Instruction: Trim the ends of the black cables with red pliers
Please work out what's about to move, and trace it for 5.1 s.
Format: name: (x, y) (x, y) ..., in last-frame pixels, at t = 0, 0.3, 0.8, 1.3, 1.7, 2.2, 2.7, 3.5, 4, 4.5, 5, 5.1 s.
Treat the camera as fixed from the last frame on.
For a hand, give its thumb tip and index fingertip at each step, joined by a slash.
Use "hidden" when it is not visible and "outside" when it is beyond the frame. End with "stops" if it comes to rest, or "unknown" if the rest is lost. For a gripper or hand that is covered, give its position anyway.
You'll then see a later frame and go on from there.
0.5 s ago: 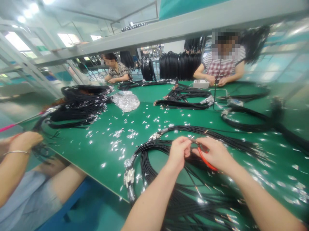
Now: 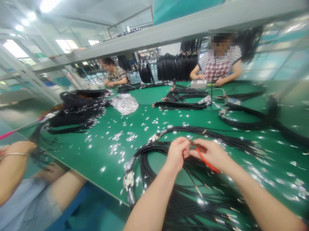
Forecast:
red-handled cutters: (203, 158) (207, 157) (204, 149) (201, 162) (202, 161) (210, 159) (211, 166) (208, 150) (203, 156) (203, 156) (204, 149) (203, 149)
black cable: (185, 144) (185, 143) (189, 152) (188, 156) (188, 156) (193, 157) (193, 156) (185, 142) (188, 144) (189, 144) (191, 151) (190, 151)
left hand: (190, 141)/(187, 144) (188, 138)/(186, 142) (196, 149)/(192, 152) (197, 160)/(193, 161) (195, 158)/(192, 161) (199, 162)/(195, 165) (198, 158)/(194, 161) (189, 139)/(187, 141) (191, 142)/(190, 142) (192, 142)/(190, 143) (196, 147)/(192, 149) (197, 149)/(193, 152)
right hand: (191, 150)/(194, 151) (197, 150)/(199, 148) (200, 149)/(191, 148) (201, 158)/(194, 157) (200, 157)/(193, 159) (199, 161)/(201, 159) (201, 155)/(203, 160) (200, 144)/(201, 140) (197, 148)/(196, 144) (196, 148)/(194, 144) (203, 147)/(192, 145) (200, 150)/(189, 148)

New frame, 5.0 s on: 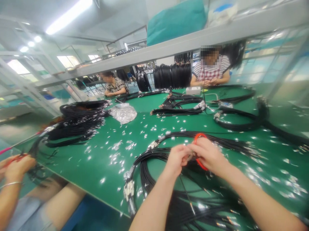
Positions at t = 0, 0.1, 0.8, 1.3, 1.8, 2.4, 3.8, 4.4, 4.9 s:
red-handled cutters: (199, 151) (198, 152) (200, 170) (204, 152) (199, 156) (202, 156) (212, 155) (227, 147) (234, 144)
black cable: (188, 154) (187, 155) (188, 159) (175, 142) (186, 149) (186, 149) (186, 146) hidden hidden
left hand: (192, 150)/(189, 153) (193, 152)/(190, 155) (194, 164)/(194, 167) (179, 142)/(178, 142) (190, 148)/(187, 147) (187, 146)/(188, 149) (188, 147)/(190, 149) (201, 190)/(206, 174) (206, 175)/(205, 176)
right hand: (198, 150)/(188, 148) (195, 153)/(186, 152) (196, 162)/(193, 163) (195, 154)/(197, 148) (185, 153)/(190, 147) (187, 150)/(194, 147) (200, 144)/(202, 151) (212, 151)/(209, 133) (217, 136)/(216, 126)

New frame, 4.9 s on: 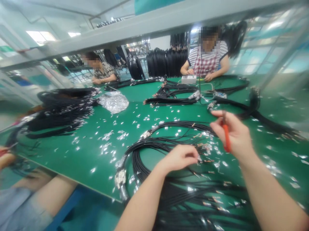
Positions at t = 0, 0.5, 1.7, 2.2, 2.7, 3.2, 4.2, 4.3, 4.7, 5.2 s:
red-handled cutters: (226, 132) (197, 143) (199, 141) (195, 143) (192, 149) (193, 150) (192, 160) (193, 161) (202, 150) (197, 145)
black cable: (197, 159) (183, 140) (183, 140) (175, 136) (176, 137) (176, 136) (180, 153) (180, 154) (185, 150) (168, 133)
left hand: (196, 162)/(195, 163) (187, 142)/(183, 143) (185, 141)/(184, 144) (179, 135)/(178, 138) (179, 136)/(178, 138) (180, 137)/(179, 138) (188, 158)/(182, 159) (189, 161)/(182, 161) (189, 155)/(190, 157) (171, 133)/(172, 136)
right hand: (210, 125)/(210, 114) (186, 137)/(186, 130) (185, 135)/(188, 133) (184, 136)/(185, 132) (184, 143)/(184, 135) (184, 144)/(184, 138) (190, 154)/(184, 155) (190, 156)/(186, 159) (189, 154)/(190, 150) (186, 145)/(188, 139)

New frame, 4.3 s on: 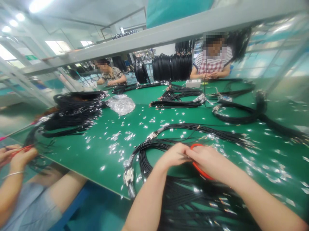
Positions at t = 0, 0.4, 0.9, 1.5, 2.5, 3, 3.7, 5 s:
red-handled cutters: (199, 162) (208, 150) (203, 145) (203, 147) (195, 147) (196, 148) (196, 151) (227, 132)
black cable: (186, 154) (191, 151) (175, 133) (187, 140) (184, 137) (185, 138) (179, 138) hidden
left hand: (195, 161)/(189, 162) (195, 156)/(196, 157) (177, 134)/(178, 137) (186, 140)/(186, 144) (185, 137)/(186, 138) (185, 137)/(186, 138) (181, 133)/(180, 137) (206, 168)/(200, 165)
right hand: (196, 157)/(192, 160) (196, 154)/(197, 151) (193, 145)/(194, 139) (190, 140)/(195, 138) (182, 143)/(187, 136) (183, 143)/(188, 136) (185, 147)/(193, 156) (214, 127)/(217, 119)

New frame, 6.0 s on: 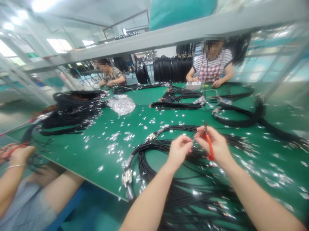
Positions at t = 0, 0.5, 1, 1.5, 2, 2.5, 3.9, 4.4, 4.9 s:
red-handled cutters: (209, 142) (207, 145) (208, 142) (207, 146) (200, 150) (199, 153) (200, 161) (205, 147) (199, 147)
black cable: (192, 141) (191, 144) (194, 145) (192, 144) (184, 138) (185, 139) (190, 152) (191, 144) (187, 139)
left hand: (192, 143)/(192, 143) (194, 143)/(193, 148) (196, 146)/(193, 147) (193, 144)/(191, 148) (187, 138)/(186, 140) (188, 140)/(186, 141) (193, 156)/(198, 157) (188, 143)/(191, 146) (187, 140)/(188, 143)
right hand: (197, 138)/(198, 131) (194, 141)/(197, 139) (195, 138)/(198, 135) (194, 140)/(197, 139) (192, 146)/(193, 139) (191, 148)/(191, 141) (198, 153)/(194, 155) (196, 149)/(196, 142) (187, 142)/(190, 137)

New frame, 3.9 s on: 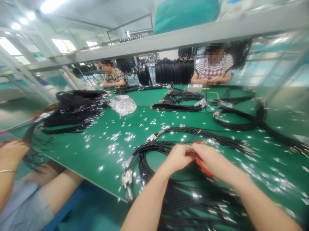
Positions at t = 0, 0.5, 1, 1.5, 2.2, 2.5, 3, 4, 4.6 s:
red-handled cutters: (201, 163) (206, 149) (199, 149) (197, 151) (200, 153) (199, 156) (202, 153) (198, 148) (201, 152)
black cable: (190, 153) (192, 146) (188, 141) (184, 143) (181, 140) (182, 140) (183, 138) (185, 143) (186, 135)
left hand: (193, 158)/(199, 159) (189, 145)/(192, 148) (188, 142)/(188, 144) (185, 139)/(185, 140) (181, 136)/(181, 140) (182, 137)/(183, 141) (182, 137)/(183, 141) (184, 140)/(184, 146) (185, 137)/(187, 142)
right hand: (199, 155)/(194, 157) (197, 150)/(197, 144) (188, 144)/(191, 139) (183, 147)/(188, 142) (186, 147)/(189, 150) (187, 149)/(195, 161) (190, 144)/(191, 149) (189, 143)/(191, 140) (192, 145)/(194, 143)

